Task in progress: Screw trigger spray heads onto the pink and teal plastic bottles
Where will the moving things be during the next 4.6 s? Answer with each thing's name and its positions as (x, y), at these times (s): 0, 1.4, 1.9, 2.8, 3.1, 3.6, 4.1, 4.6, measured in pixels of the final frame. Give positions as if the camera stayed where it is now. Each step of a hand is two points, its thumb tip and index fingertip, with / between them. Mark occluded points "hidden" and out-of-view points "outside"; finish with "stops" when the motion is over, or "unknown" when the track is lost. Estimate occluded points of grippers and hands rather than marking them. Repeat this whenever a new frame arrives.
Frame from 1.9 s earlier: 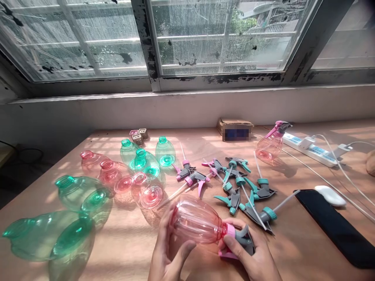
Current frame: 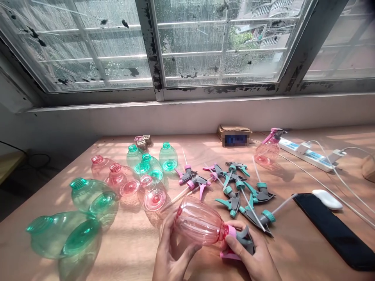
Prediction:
pink plastic bottle: (199, 222) (193, 228) stops
left hand: (195, 236)/(179, 211) (188, 230)/(177, 208) stops
right hand: (227, 232)/(222, 229) (218, 245)/(215, 232) (220, 245)/(215, 231) (227, 236)/(217, 231) (226, 235)/(217, 232) (228, 239)/(217, 232) (226, 235)/(216, 232) (226, 235)/(216, 231)

